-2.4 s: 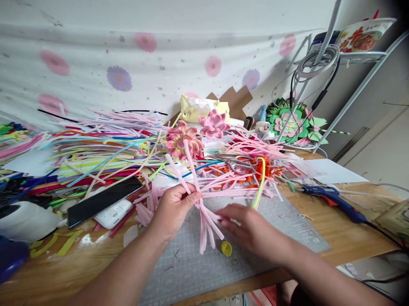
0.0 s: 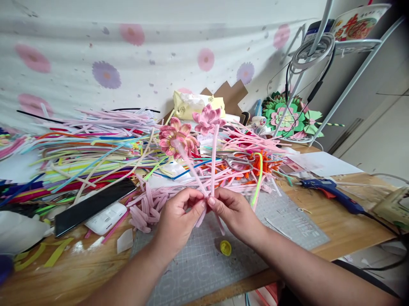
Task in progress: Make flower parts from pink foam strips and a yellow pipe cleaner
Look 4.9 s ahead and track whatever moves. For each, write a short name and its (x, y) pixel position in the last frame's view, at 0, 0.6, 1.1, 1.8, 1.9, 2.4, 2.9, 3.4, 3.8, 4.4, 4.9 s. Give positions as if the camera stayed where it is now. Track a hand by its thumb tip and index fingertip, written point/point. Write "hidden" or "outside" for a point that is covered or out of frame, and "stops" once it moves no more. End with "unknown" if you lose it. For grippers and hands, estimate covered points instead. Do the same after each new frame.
bunch of pink fuzzy strips: (208, 199) (216, 198) (215, 194) (217, 209) (218, 206) (212, 213) (212, 215) (212, 213) (210, 208) (211, 220) (213, 230)
left hand: (206, 202)/(206, 201) (211, 203)/(213, 209) (215, 208)/(215, 205) (218, 214)/(221, 222) (220, 218)/(222, 225) (218, 218)/(216, 220) (220, 229)/(218, 235) (216, 212)/(214, 218) (215, 210)/(211, 212) (219, 221)/(212, 220) (221, 232)/(215, 231)
right hand: (209, 198)/(211, 208) (209, 195)/(211, 198) (207, 185)/(212, 194) (211, 202)/(219, 206) (213, 202)/(222, 204) (205, 209)/(213, 210) (208, 212)/(215, 213) (210, 211)/(215, 210) (206, 200)/(212, 202) (220, 216)/(212, 223) (222, 228)/(213, 230)

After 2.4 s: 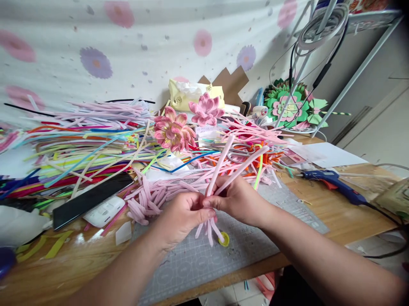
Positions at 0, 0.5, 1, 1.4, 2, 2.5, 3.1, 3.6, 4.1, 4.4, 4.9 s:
bunch of pink fuzzy strips: (208, 206) (208, 208) (209, 206) (205, 201) (206, 213) (209, 223) (213, 222) (217, 232) (216, 229) (209, 225) (211, 210)
left hand: (215, 211)/(213, 212) (217, 222)/(215, 227) (212, 205)/(211, 211) (211, 203)/(207, 205) (215, 214)/(208, 213) (217, 225)/(212, 224) (217, 214)/(213, 225) (220, 238)/(213, 240) (222, 230)/(221, 234) (218, 224)/(212, 232) (205, 214)/(208, 223)
right hand: (200, 203)/(209, 203) (203, 205)/(211, 206) (207, 204)/(211, 203) (201, 193)/(207, 195) (216, 209)/(208, 216) (217, 222)/(209, 223) (229, 224)/(219, 221) (225, 232)/(221, 233) (224, 229)/(217, 230) (218, 231)/(224, 232) (216, 209)/(213, 214)

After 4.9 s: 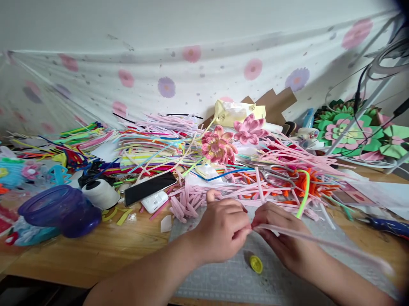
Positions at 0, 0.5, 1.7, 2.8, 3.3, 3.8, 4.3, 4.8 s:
bunch of pink fuzzy strips: (252, 228) (255, 205) (278, 205) (266, 208) (275, 224) (268, 203) (265, 210) (274, 221)
left hand: (246, 230)/(248, 240) (247, 209)/(245, 217) (266, 218)/(268, 230) (262, 209)/(261, 217) (277, 222)/(273, 230) (271, 197)/(270, 204) (271, 196)/(270, 206) (281, 232)/(275, 240)
right hand: (258, 229)/(255, 233) (285, 211)/(271, 207) (271, 206)/(282, 223) (268, 206)/(268, 214) (286, 224)/(278, 224) (272, 201)/(272, 202) (267, 216)/(267, 214) (289, 207)/(292, 217)

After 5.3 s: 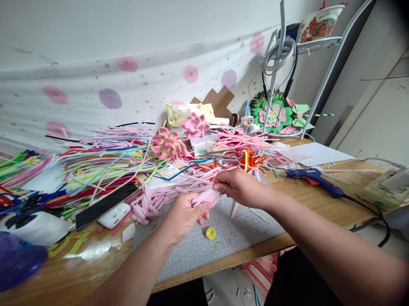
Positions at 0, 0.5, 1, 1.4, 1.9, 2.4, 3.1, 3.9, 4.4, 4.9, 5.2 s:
bunch of pink fuzzy strips: (208, 196) (214, 208) (215, 204) (214, 200) (214, 197) (208, 194) (203, 196) (182, 195) (181, 196) (176, 195) (176, 195)
left hand: (215, 203)/(215, 208) (211, 203)/(210, 205) (214, 201)/(209, 209) (212, 206)/(206, 210) (221, 195)/(223, 206) (215, 198)/(212, 209) (210, 197)/(213, 213) (187, 203)/(193, 216) (177, 184)/(180, 186) (170, 185)/(165, 201) (168, 187)/(165, 202)
right hand: (215, 187)/(220, 194) (214, 196)/(223, 203) (212, 200)/(220, 200) (212, 197)/(219, 200) (213, 186)/(218, 190) (210, 184)/(215, 187) (205, 182)/(208, 186) (174, 200)/(173, 212) (180, 200)/(184, 212) (177, 199)/(181, 217) (181, 197)/(188, 218)

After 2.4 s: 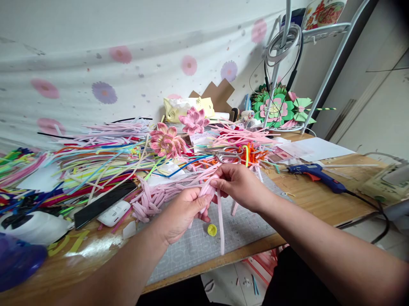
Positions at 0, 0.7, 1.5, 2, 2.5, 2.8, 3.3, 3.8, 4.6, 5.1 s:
bunch of pink fuzzy strips: (208, 192) (204, 194) (182, 193) (181, 194) (176, 194) (176, 194) (176, 196) (178, 197) (189, 209) (190, 213)
left hand: (216, 196)/(213, 207) (211, 195)/(214, 211) (187, 202)/(193, 214) (176, 183)/(180, 184) (169, 183)/(164, 200) (167, 186)/(165, 201) (166, 191)/(170, 199) (164, 192)/(164, 202) (196, 216)/(196, 222) (199, 218)/(196, 227)
right hand: (211, 182)/(215, 185) (206, 180)/(209, 184) (174, 199)/(173, 211) (180, 199)/(185, 210) (176, 198)/(182, 216) (181, 196)/(189, 217) (181, 198)/(191, 219) (185, 194)/(191, 214) (195, 215)/(185, 205) (198, 211)/(204, 215)

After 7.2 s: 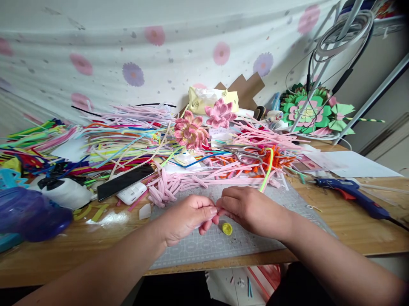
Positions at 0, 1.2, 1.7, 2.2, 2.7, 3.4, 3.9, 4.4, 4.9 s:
bunch of pink fuzzy strips: (215, 212) (201, 192) (214, 204) (215, 201) (208, 191) (207, 201) (223, 206) (215, 198) (220, 211)
left hand: (220, 210)/(216, 224) (189, 181)/(191, 190) (220, 206)/(217, 217) (211, 202)/(209, 214) (205, 187)/(204, 199) (203, 194)/(205, 201) (219, 208)/(220, 217) (207, 196)/(206, 208) (219, 212)/(209, 223)
right hand: (222, 212)/(221, 214) (223, 200)/(220, 202) (220, 205)/(222, 209) (229, 198)/(226, 199) (213, 200)/(212, 209) (212, 207)/(215, 220) (220, 209)/(225, 214) (223, 199)/(224, 206) (220, 209)/(222, 210)

